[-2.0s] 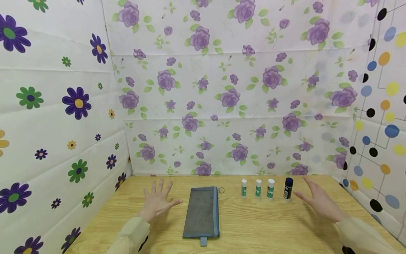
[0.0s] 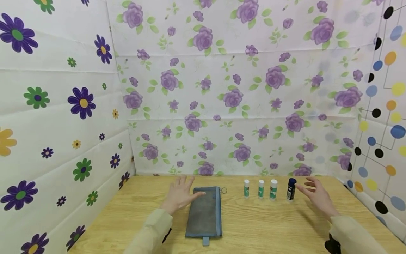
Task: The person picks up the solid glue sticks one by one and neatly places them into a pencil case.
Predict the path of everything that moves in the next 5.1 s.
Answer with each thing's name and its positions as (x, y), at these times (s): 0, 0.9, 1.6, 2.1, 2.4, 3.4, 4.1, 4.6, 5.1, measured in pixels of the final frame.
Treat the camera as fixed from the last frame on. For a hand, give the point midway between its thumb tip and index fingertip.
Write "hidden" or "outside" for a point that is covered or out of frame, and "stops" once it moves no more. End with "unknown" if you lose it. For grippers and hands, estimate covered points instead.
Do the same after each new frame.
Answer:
left hand: (196, 183) (206, 185) (213, 189) (218, 191) (218, 193) (217, 194) (216, 198) stops
right hand: (297, 180) (294, 180) (293, 180) (291, 180) (290, 180) (288, 181) stops

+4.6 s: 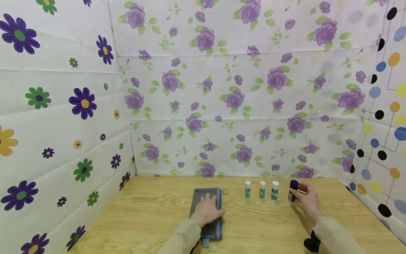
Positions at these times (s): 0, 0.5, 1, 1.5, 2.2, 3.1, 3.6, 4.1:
dark blue glue stick: (293, 191) (293, 191) (293, 191) (292, 191) (296, 190) (297, 186) (294, 185) (287, 185)
left hand: (217, 200) (217, 202) (217, 204) (213, 207) (212, 204) (208, 202) (210, 200) (211, 200)

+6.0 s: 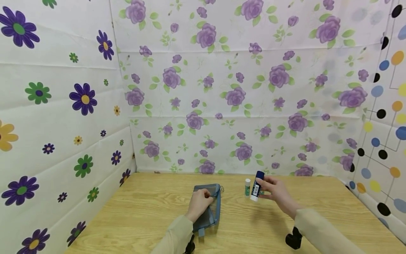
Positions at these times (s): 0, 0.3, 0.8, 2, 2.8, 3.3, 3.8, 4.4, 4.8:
dark blue glue stick: (258, 186) (252, 186) (245, 186) (231, 192) (228, 195) (224, 199) (221, 201) stops
right hand: (254, 177) (248, 178) (242, 177) (229, 182) (225, 186) (223, 189) (220, 191) (216, 195) (216, 195)

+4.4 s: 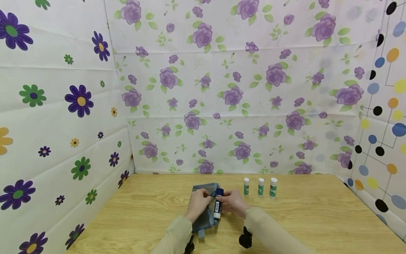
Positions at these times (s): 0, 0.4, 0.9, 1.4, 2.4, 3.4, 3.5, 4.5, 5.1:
right hand: (215, 195) (215, 195) (214, 196) (215, 198) (217, 193) (235, 183) (237, 182) (255, 176) (263, 173)

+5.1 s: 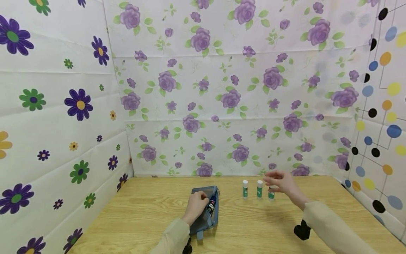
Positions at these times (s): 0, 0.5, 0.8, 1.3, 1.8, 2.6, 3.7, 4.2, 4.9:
right hand: (261, 175) (270, 174) (273, 174) (277, 175) (275, 178) (271, 180) (267, 182) stops

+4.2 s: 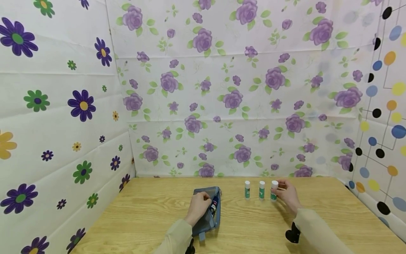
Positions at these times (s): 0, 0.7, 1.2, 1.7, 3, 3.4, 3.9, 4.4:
green and white glue stick: (274, 191) (275, 191) (276, 190) (277, 190) (273, 189) (268, 191) (262, 194) (254, 195)
right hand: (268, 184) (270, 182) (272, 181) (272, 181) (269, 179) (264, 181) (259, 183) (251, 184)

